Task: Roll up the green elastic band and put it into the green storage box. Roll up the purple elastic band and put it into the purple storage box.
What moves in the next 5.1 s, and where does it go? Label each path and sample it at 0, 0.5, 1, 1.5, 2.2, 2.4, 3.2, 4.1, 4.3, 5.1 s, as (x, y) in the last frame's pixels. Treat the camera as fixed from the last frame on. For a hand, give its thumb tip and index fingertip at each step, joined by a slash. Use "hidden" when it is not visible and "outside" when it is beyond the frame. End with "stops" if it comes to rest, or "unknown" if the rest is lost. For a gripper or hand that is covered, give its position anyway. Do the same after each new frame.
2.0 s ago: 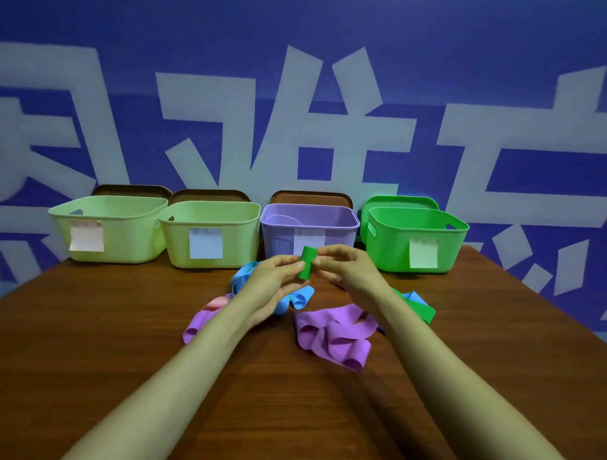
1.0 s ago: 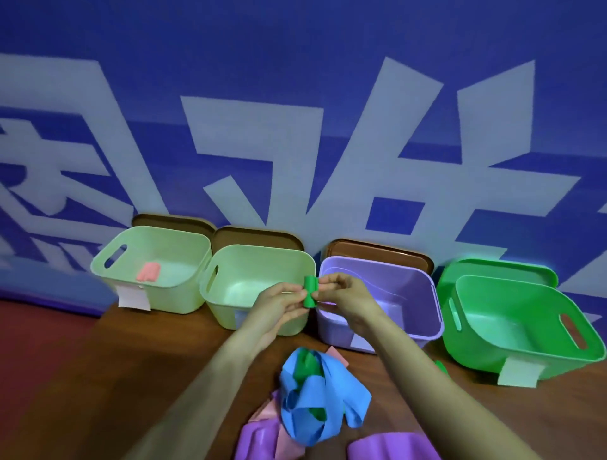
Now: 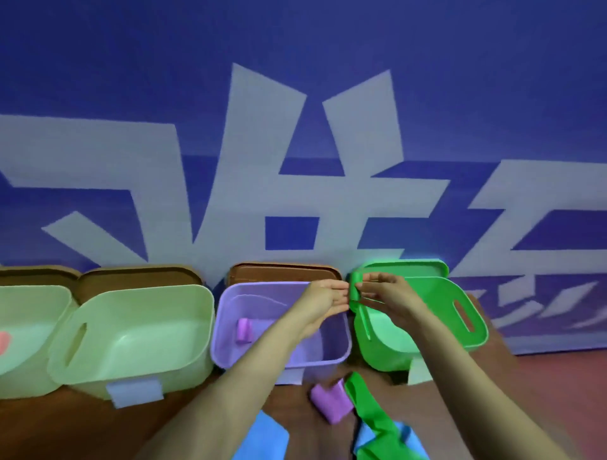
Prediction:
green elastic band: (355, 290) (388, 312) (379, 318) (389, 323) hidden hidden hidden hidden hidden hidden
left hand: (343, 297)/(351, 288) (399, 295)/(383, 295) (391, 309)/(366, 310) (399, 286)/(390, 287) (260, 446)/(258, 444) outside outside outside outside outside
right hand: (355, 288)/(362, 280) (390, 316)/(395, 311) (378, 321)/(378, 320) (393, 293)/(393, 295) (275, 447)/(278, 419) outside/(297, 459) outside outside outside outside

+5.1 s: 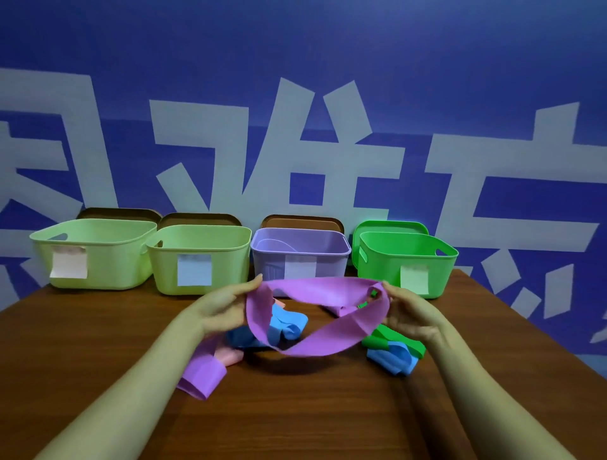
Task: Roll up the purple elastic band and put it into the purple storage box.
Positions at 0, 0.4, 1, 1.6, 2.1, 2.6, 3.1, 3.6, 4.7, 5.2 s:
purple elastic band: (327, 334) (307, 319) (337, 290) (350, 277) (337, 296) (337, 269) (328, 366) (321, 406) (313, 413) (310, 413)
left hand: (265, 283)/(279, 293) (296, 257)/(303, 252) (345, 229)/(328, 212) (364, 278)/(337, 242) (341, 248)/(360, 251) (345, 299)/(336, 288) (327, 333)/(335, 337) (319, 348)/(306, 335) (309, 352)/(290, 364) (308, 324)/(306, 320)
right hand: (383, 289)/(371, 290) (345, 297)/(344, 312) (346, 210)/(345, 212) (358, 220)/(361, 222) (343, 229)/(338, 222) (345, 209)/(344, 207) (342, 233)/(343, 232) (320, 316)/(321, 316) (308, 316)/(308, 315) (312, 324)/(310, 320)

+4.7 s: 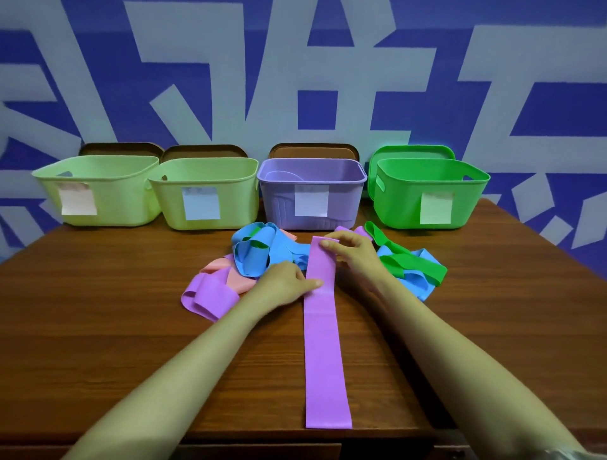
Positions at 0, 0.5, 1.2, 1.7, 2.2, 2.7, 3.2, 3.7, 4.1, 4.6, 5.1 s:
purple elastic band: (323, 332) (322, 338) (322, 334) (321, 327) (322, 329) (320, 328) (324, 329) (323, 328) (321, 323) (319, 315) (323, 316)
left hand: (320, 279)/(302, 290) (320, 253)/(317, 249) (315, 249)/(318, 248) (315, 246)/(316, 243) (317, 259)/(316, 245) (314, 254)/(311, 245) (319, 261)/(315, 251) (315, 259)/(312, 250) (319, 255)/(316, 250) (315, 258)/(313, 248) (319, 259)/(312, 253)
right hand: (319, 244)/(319, 244) (324, 252)/(321, 249) (330, 249)/(319, 245) (324, 243)/(320, 248) (324, 253)/(321, 249) (320, 249)/(319, 255) (322, 256)/(322, 250) (323, 254)/(321, 255) (323, 257)/(323, 251) (325, 251)/(320, 246) (325, 257)/(323, 249)

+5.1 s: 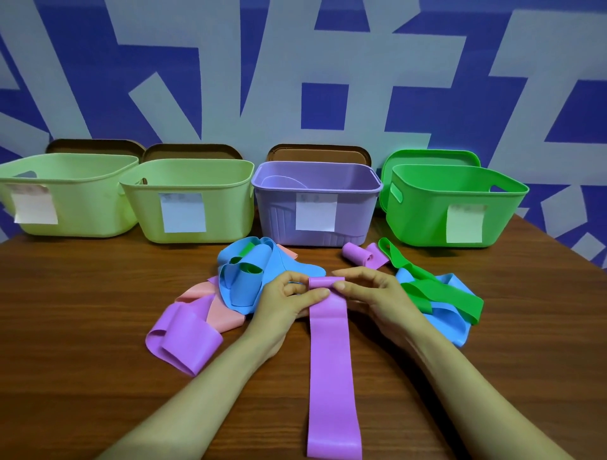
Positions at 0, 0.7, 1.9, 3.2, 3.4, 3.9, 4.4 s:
purple elastic band: (331, 365) (330, 359) (330, 339) (330, 314) (331, 308) (329, 308) (328, 298)
right hand: (335, 286)/(331, 276) (331, 283)/(330, 282) (329, 283)/(327, 288) (335, 284)/(332, 282) (337, 290)/(334, 278) (330, 302)/(332, 279) (334, 285)/(333, 281)

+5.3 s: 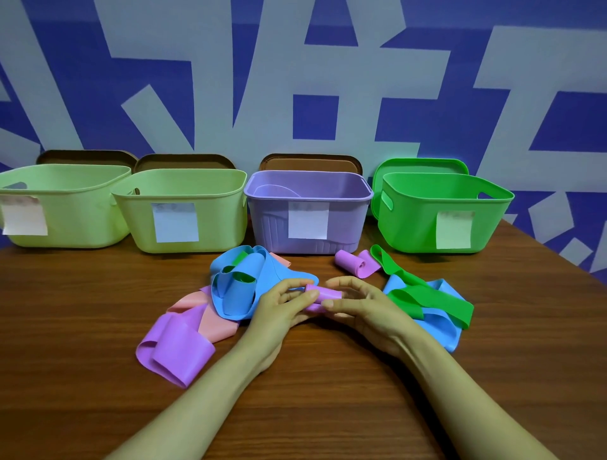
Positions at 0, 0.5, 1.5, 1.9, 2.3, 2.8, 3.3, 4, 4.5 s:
purple elastic band: (322, 297) (323, 294) (323, 291) (338, 234) (302, 171) (285, 164) (285, 215) stops
left hand: (315, 292)/(315, 281) (317, 300)/(316, 283) (321, 297)/(324, 284) (332, 239)/(336, 227) (296, 169)/(295, 161) (275, 164)/(280, 153) (282, 189)/(284, 180) (280, 180)/(282, 184) (286, 188)/(293, 180)
right hand: (323, 303)/(324, 286) (325, 291)/(329, 282) (329, 292)/(330, 281) (342, 234)/(342, 228) (305, 164)/(308, 158) (286, 162)/(288, 162) (285, 222)/(287, 222) (296, 195)/(297, 203) (329, 170)/(329, 166)

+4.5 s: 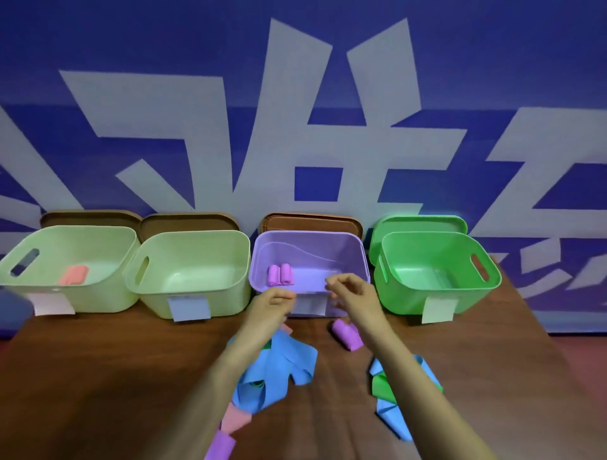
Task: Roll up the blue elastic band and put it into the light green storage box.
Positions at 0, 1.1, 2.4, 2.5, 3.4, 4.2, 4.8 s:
blue elastic band: (280, 365) (297, 377) (342, 392) (327, 388) (331, 400) (315, 407) (330, 392)
green elastic band: (252, 343) (252, 343) (304, 394) (279, 376) (337, 440) stops
blue elastic band: hidden (287, 422) outside (268, 430) (284, 439) stops
left hand: (289, 306)/(295, 300) (284, 397)/(284, 391) (273, 339)/(278, 352) (255, 330)/(263, 339) (287, 349)/(282, 329) (325, 359)/(328, 348) (331, 393)/(335, 389)
right hand: (329, 285)/(329, 287) (332, 372)/(328, 379) (326, 358)/(322, 364) (349, 338)/(343, 346) (360, 338)/(349, 337) (344, 373)/(344, 354) (368, 362)/(368, 373)

